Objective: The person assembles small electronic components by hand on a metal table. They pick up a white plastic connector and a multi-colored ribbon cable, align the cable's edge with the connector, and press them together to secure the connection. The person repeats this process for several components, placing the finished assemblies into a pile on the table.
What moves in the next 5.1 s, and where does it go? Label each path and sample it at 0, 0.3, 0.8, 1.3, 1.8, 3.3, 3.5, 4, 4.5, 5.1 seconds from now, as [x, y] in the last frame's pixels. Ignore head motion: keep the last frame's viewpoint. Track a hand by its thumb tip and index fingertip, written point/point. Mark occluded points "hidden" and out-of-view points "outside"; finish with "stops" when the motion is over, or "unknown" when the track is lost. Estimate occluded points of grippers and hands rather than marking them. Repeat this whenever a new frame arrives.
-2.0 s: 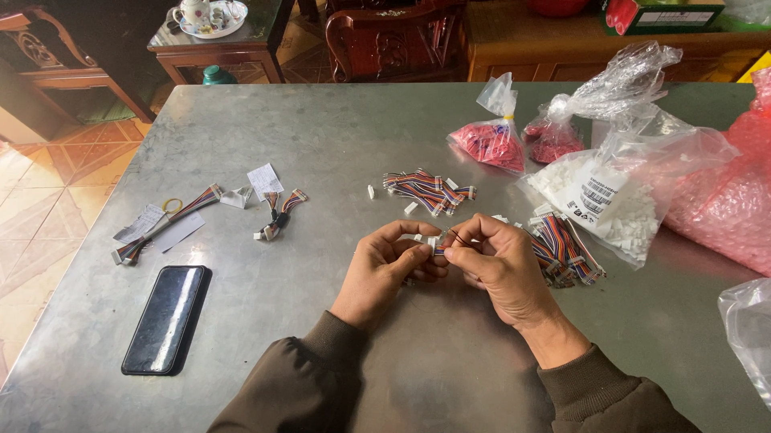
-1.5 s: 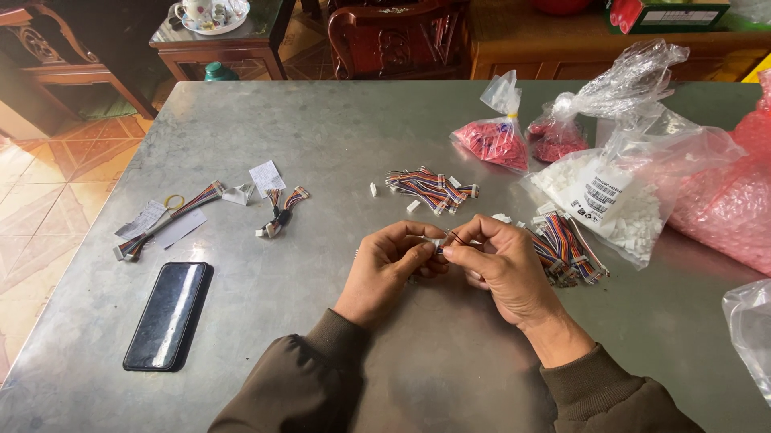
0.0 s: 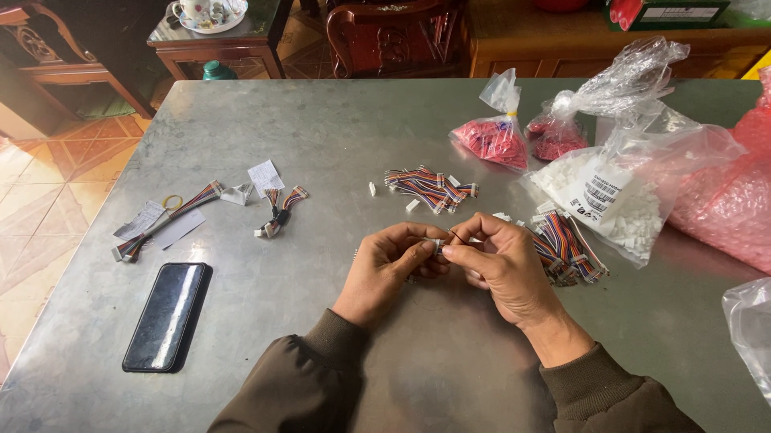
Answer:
multi-colored ribbon cable: [453, 239] [448, 244] [446, 248] [447, 249] [514, 234] hidden hidden hidden hidden hidden
multi-colored ribbon cable: hidden hidden hidden hidden [396, 269] [458, 220] [450, 221] [454, 226] [469, 236] [467, 230]
white plastic connector: hidden hidden hidden hidden [422, 230] hidden hidden hidden [417, 246] [420, 242]
left hand: [433, 242]/[445, 234] [431, 246]/[442, 236] [434, 246]/[443, 237] [433, 244]/[444, 236] [363, 229]/[379, 216] [431, 234]/[430, 244] [441, 247]/[434, 251] [439, 251]/[436, 253] [419, 257]/[420, 244] [417, 247]/[415, 243]
right hand: [445, 253]/[458, 252] [447, 245]/[459, 241] [447, 250]/[461, 253] [446, 254]/[458, 257] [491, 230]/[500, 233] [450, 229]/[452, 232] [441, 234]/[445, 240] [448, 229]/[449, 228] [458, 225]/[457, 232] [447, 238]/[449, 235]

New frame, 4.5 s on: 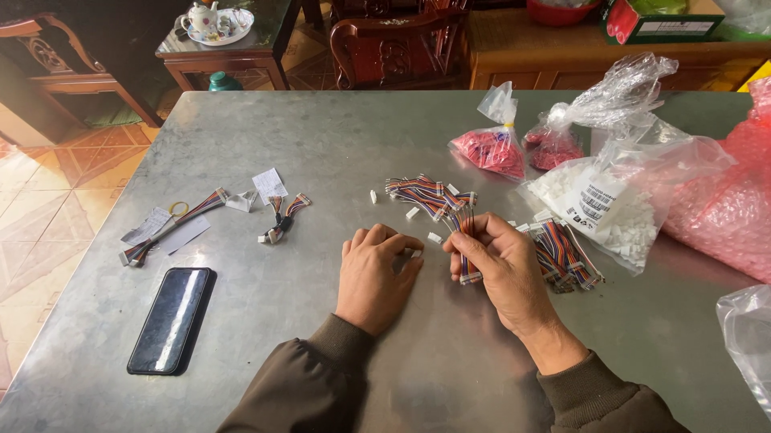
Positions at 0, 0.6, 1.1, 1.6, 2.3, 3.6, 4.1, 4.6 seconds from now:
white plastic connector: [416, 253] [419, 249] [422, 246] [428, 239] [429, 240] [432, 247] stops
left hand: [418, 263]/[419, 251] [416, 253]/[414, 250] [432, 252]/[429, 237] [420, 242]/[427, 235] [424, 241]/[430, 230] [421, 249]/[430, 237] [436, 249]/[439, 247] [434, 258]/[438, 236]
right hand: [456, 232]/[454, 239] [445, 245]/[447, 242] [446, 245]/[452, 245] [446, 243]/[449, 242] [437, 254]/[443, 250] [436, 257]/[439, 259] [439, 257]/[445, 254] [445, 262]/[450, 260]

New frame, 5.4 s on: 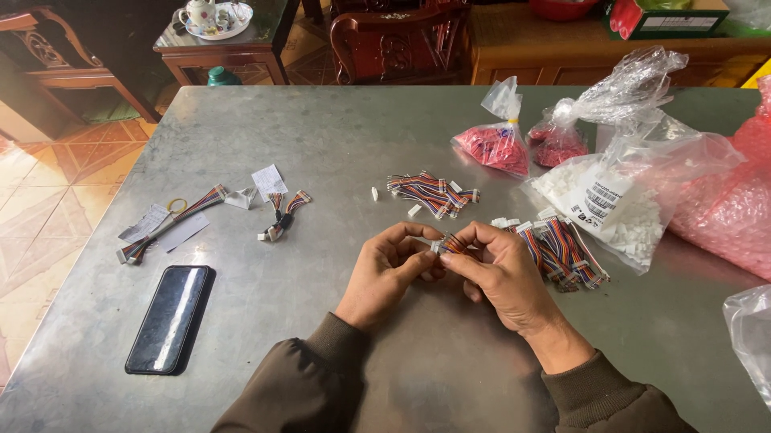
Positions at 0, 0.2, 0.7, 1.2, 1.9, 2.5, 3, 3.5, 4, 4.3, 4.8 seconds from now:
right hand: [435, 256]/[441, 256] [437, 256]/[443, 252] [441, 254]/[448, 248] [443, 257]/[457, 255] stops

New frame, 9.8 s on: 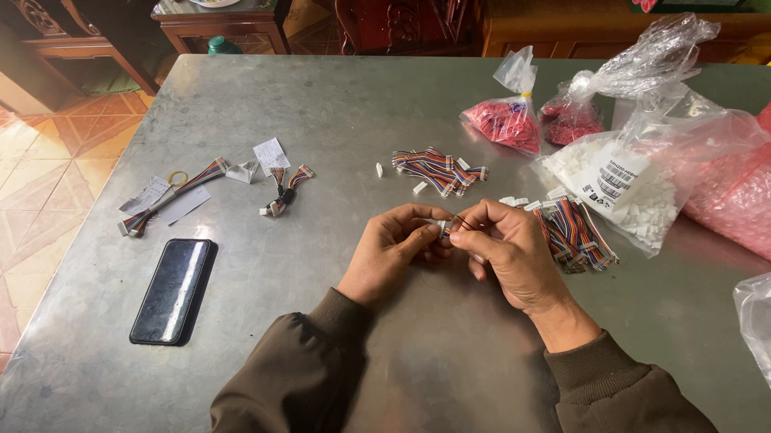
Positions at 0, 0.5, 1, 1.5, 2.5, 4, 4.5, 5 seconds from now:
multi-colored ribbon cable: [459, 225] [459, 225] [457, 227] [459, 225] [457, 227] [454, 229] [505, 231] [484, 238]
white plastic connector: [442, 227] [441, 227] [445, 228] [442, 230] [443, 230] [444, 230] [478, 238] [460, 238]
left hand: [437, 227]/[448, 217] [437, 226]/[449, 217] [443, 225]/[446, 225] [440, 228]/[449, 219] [439, 228]/[447, 219] [439, 232]/[449, 222] [429, 240]/[428, 230] [422, 247]/[419, 237]
right hand: [452, 239]/[463, 241] [450, 237]/[460, 237] [447, 239]/[459, 241] [453, 235]/[467, 236] [450, 237]/[460, 236] [452, 237]/[463, 240] [484, 239]/[490, 238] [482, 250]/[484, 227]

